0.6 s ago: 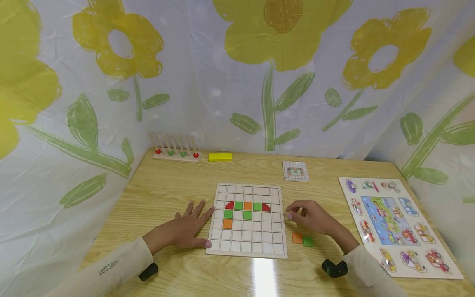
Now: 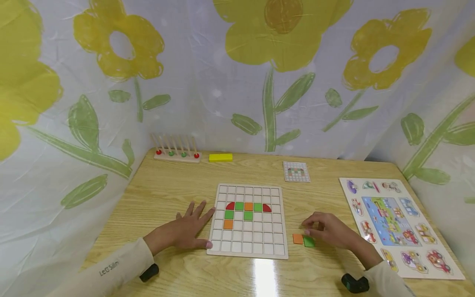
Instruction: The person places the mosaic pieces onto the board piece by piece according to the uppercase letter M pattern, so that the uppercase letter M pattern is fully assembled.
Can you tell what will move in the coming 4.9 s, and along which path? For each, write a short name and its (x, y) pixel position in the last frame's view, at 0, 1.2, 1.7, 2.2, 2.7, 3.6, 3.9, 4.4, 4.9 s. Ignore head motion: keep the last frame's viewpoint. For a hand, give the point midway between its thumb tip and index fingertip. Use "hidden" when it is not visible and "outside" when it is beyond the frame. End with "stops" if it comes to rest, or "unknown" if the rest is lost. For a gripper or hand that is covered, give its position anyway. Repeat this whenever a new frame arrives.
green square mosaic tile: (309, 242) (309, 241) (309, 240) (309, 234) (302, 228) (284, 224) (283, 223) (279, 221) (277, 220)
right hand: (296, 227) (298, 239) (298, 239) (297, 234) (289, 227) (276, 222) (274, 221) (271, 220) (268, 221)

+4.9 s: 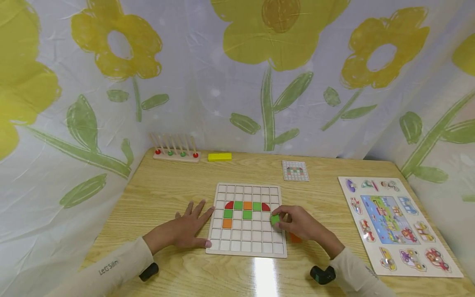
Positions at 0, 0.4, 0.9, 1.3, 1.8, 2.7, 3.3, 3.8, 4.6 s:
green square mosaic tile: (275, 219) (273, 217) (269, 215) stops
right hand: (267, 220) (266, 217) (261, 214) (260, 214) (258, 215) (260, 217) (260, 215) (268, 218) (284, 230)

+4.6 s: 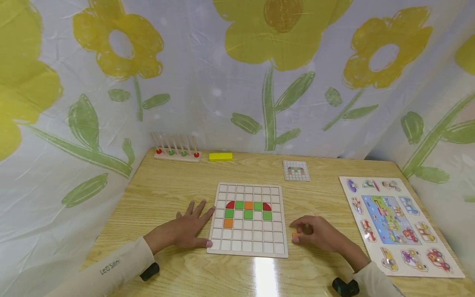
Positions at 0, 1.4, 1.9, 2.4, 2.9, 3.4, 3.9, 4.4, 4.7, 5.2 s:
orange square mosaic tile: (296, 237) (297, 241) (296, 239) (292, 238) (287, 233) (283, 230) (280, 227) (278, 226) stops
right hand: (285, 230) (286, 240) (283, 240) (280, 240) (277, 233) (275, 229) (272, 227) (270, 225) stops

